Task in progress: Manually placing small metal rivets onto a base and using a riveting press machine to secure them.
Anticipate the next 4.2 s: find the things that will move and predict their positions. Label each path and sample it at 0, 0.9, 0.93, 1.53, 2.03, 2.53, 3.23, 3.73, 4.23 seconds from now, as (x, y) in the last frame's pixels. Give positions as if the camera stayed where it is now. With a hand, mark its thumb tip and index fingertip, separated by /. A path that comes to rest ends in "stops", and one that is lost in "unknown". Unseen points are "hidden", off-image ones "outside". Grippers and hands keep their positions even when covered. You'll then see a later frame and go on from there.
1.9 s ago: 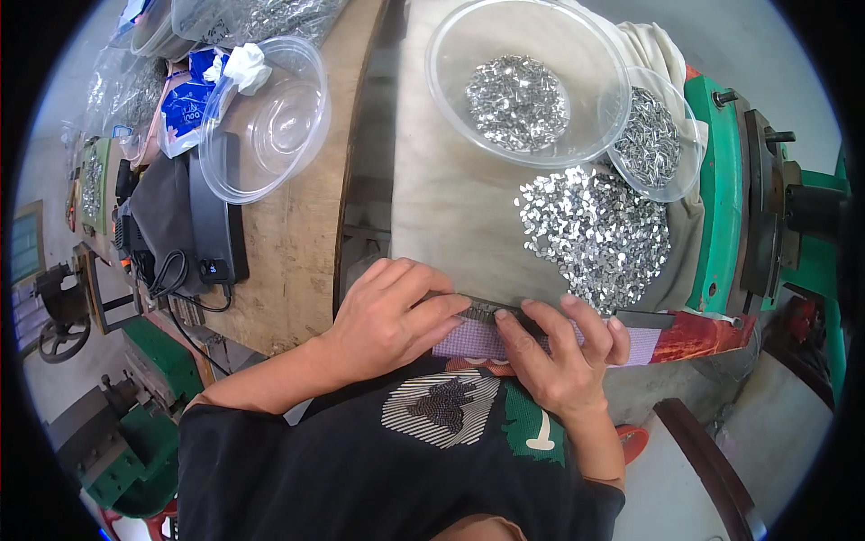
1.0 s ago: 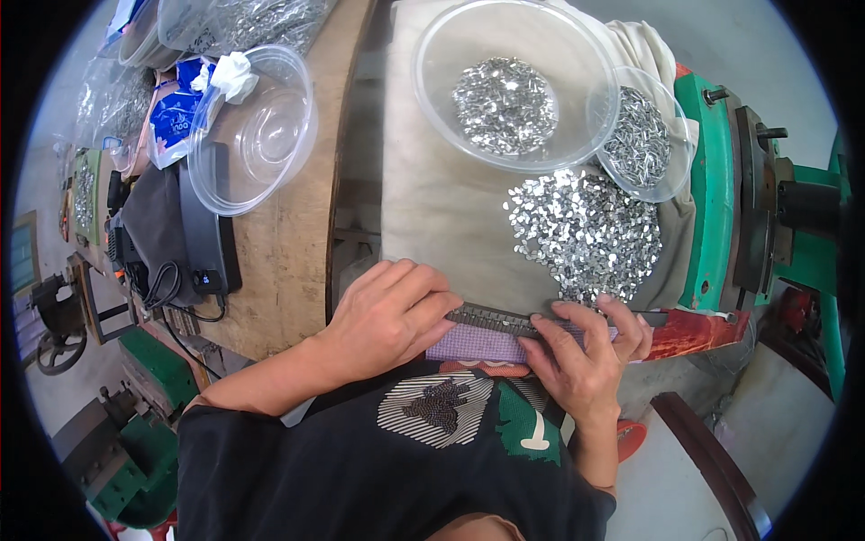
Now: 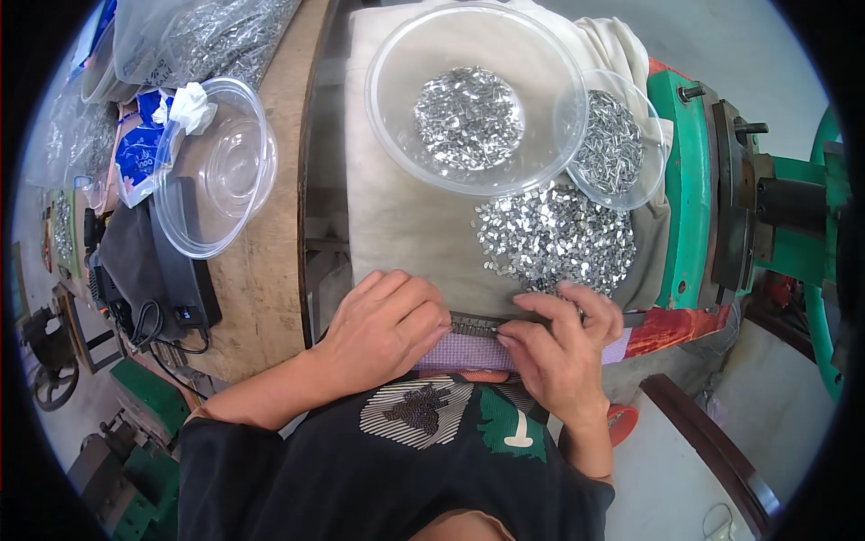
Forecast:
slotted dark metal jig bar: (480, 326) (504, 330) (504, 330) (501, 328) (502, 327) (495, 326) stops
left hand: (441, 333)/(437, 322) (482, 342)/(484, 330) (482, 341)/(484, 330) (480, 345)/(483, 325) (483, 341)/(484, 322) (467, 322)/(473, 305) (466, 313)/(474, 297) (528, 311)/(538, 295) (658, 170)/(663, 142)
right hand: (512, 341)/(515, 334) (534, 353)/(535, 342) (535, 352)/(537, 342) (529, 339)/(534, 333) (600, 293)/(615, 281) (600, 136)/(602, 122) (569, 126)/(570, 115) (587, 134)/(589, 125) (660, 137)/(651, 132)

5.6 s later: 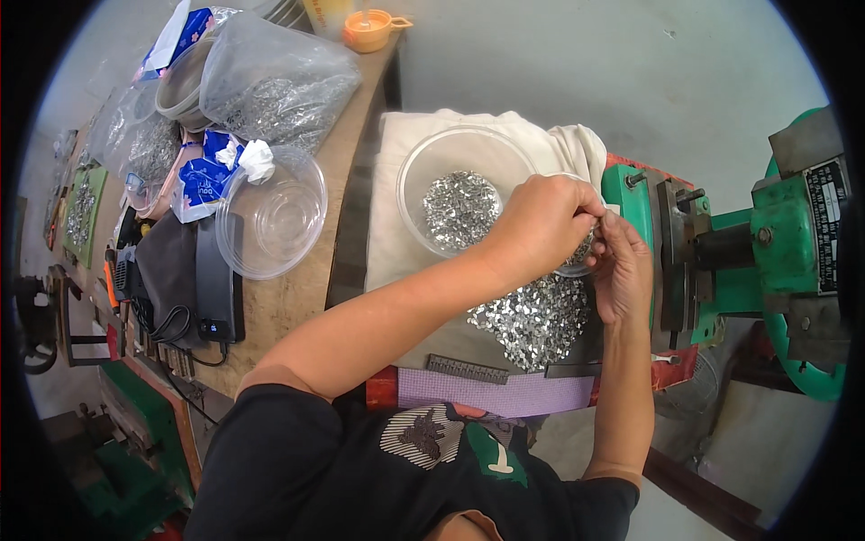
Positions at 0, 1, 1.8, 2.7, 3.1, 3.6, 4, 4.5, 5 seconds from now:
slotted dark metal jig bar: (466, 369) (453, 370) (448, 369) (445, 370) (449, 369) (453, 369) stops
left hand: (588, 221)/(593, 211) (415, 372)/(417, 360) (425, 377)/(421, 362) (426, 377)/(418, 364) stops
right hand: (608, 213)/(596, 213) (465, 354)/(466, 345) (446, 362)/(451, 354) (443, 365)/(451, 355) (444, 365)/(454, 354) (456, 369)/(466, 358) (465, 370)/(474, 359) stops

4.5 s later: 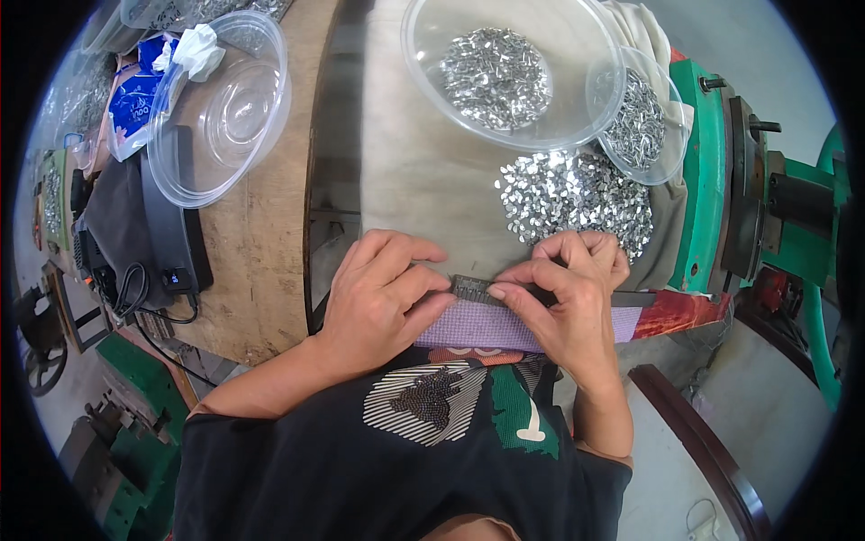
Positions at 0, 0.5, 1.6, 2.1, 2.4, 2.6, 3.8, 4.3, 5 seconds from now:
right hand: (498, 296)/(511, 282) (505, 297)/(517, 283) (535, 300)/(546, 289) (547, 306)/(556, 291) (551, 306)/(557, 292) (551, 306)/(559, 293) (532, 291)/(541, 276) (652, 147)/(657, 137) (634, 306)/(643, 297)

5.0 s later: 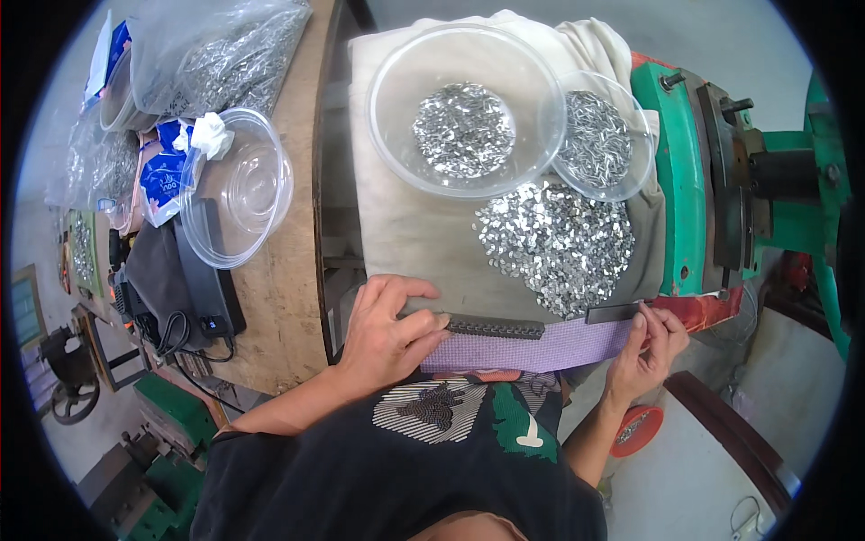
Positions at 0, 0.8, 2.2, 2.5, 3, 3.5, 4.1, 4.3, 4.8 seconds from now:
slotted dark metal jig bar: (493, 327) (491, 324) (471, 314) (475, 315) (487, 338) (563, 332) (736, 276) (728, 292) hidden
flat dark metal cover strip: (612, 312) (614, 317) (473, 323) (478, 326) (491, 329) (583, 327) (767, 287) (758, 301) (748, 225)
left hand: (440, 338)/(437, 324) (438, 333)/(434, 321) (434, 325)/(425, 317) (443, 329)/(431, 322) (440, 337)/(435, 317) (504, 329)/(528, 304) (734, 231)/(736, 223) (733, 247)/(734, 240) (699, 276)/(729, 252)
right hand: (635, 318)/(642, 308) (613, 332)/(632, 310) (504, 338)/(510, 315) (508, 345)/(514, 322) (530, 349)/(543, 328) (599, 343)/(617, 327) (725, 303)/(743, 300) (714, 318)/(730, 317) (705, 281)/(723, 273)

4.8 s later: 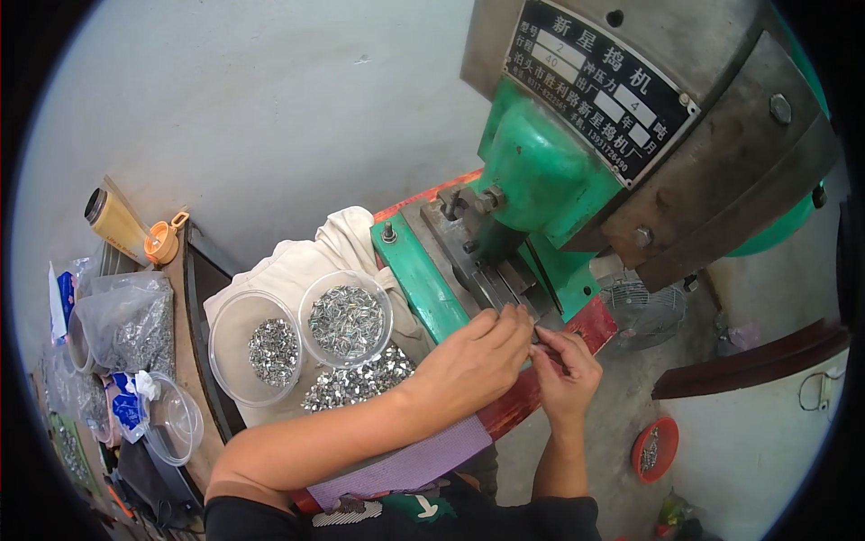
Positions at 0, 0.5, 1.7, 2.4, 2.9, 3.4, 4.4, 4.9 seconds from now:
flat dark metal cover strip: (503, 293) (505, 291) (513, 300) (524, 286) (509, 266) (510, 262) (505, 258) (506, 288)
green press handwheel: (787, 223) (787, 223) (787, 223) (783, 231) (790, 236) (798, 240) stops
left hand: (498, 359)/(521, 318) (509, 367)/(527, 322) (506, 350)/(471, 276) (530, 332)/(493, 260) (516, 305)/(477, 234) (512, 297)/(473, 230) (522, 292)/(482, 226) (509, 320)/(469, 251)
right hand: (533, 348)/(544, 330) (537, 278)/(532, 270) (705, 289)/(733, 273) (811, 167)/(807, 162) unknown

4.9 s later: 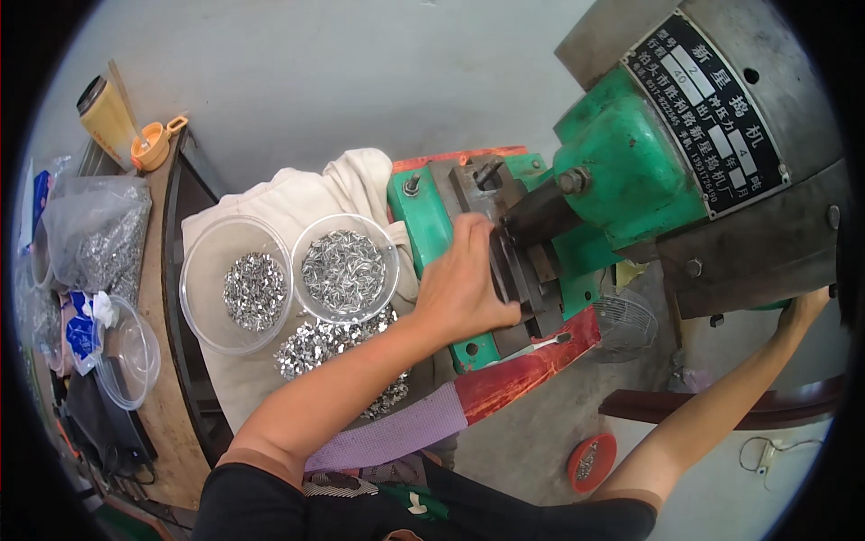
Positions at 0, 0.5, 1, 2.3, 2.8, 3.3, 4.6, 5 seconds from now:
slotted dark metal jig bar: hidden hidden hidden (469, 389) (284, 270) (324, 396) (373, 424) hidden
flat dark metal cover strip: (514, 272) (518, 301) (508, 297) (470, 386) (269, 261) (429, 403) (418, 407) (418, 407)
green press handwheel: (780, 304) (806, 300) (678, 214) stops
left hand: (509, 305)/(485, 226) (501, 342)/(485, 259) (495, 340)/(491, 248) (458, 360)/(460, 364) (253, 291)/(266, 249) (291, 403)/(313, 394) (257, 428)/(254, 419) (264, 437)/(262, 427)
right hand: (808, 262)/(811, 254) (796, 273)/(803, 279) (541, 275)/(535, 277) (481, 412)/(489, 395) (298, 263)/(299, 250) (459, 384)/(453, 380) (287, 436)/(291, 432) (290, 432)/(296, 429)

